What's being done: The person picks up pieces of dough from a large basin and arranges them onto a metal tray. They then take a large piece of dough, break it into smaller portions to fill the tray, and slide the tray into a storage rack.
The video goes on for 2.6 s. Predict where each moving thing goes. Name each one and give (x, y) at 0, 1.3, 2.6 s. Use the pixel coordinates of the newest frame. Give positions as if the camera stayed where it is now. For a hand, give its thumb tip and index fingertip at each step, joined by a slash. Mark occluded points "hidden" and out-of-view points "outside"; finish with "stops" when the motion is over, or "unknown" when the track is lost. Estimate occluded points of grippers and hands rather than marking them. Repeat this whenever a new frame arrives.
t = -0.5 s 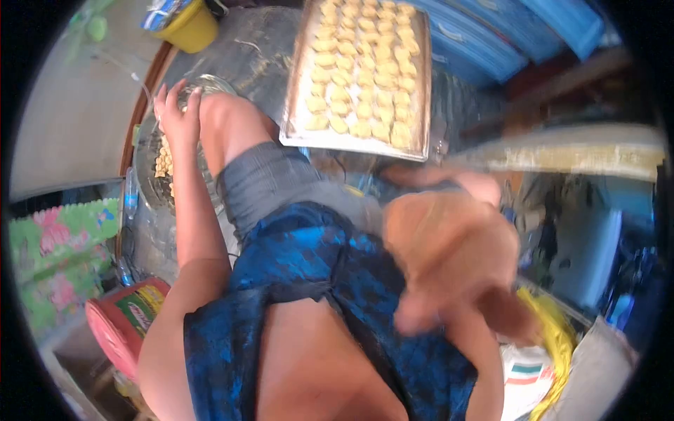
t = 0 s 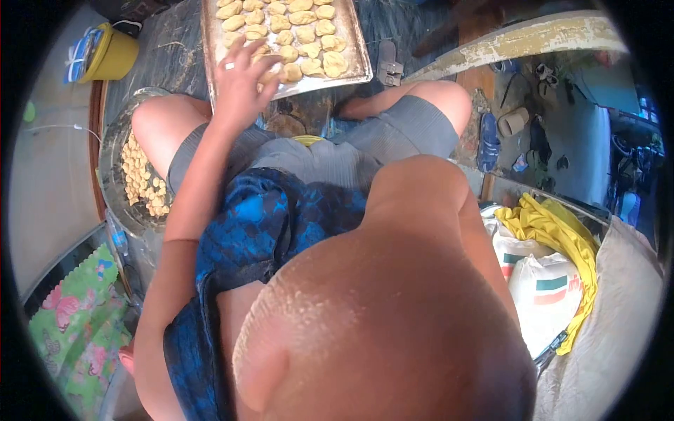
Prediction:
left hand: (277, 76)/(278, 57) (265, 23)/(249, 3) (204, 12)/(210, 17)
right hand: (433, 371)/(430, 352) (277, 28)/(285, 2) outside

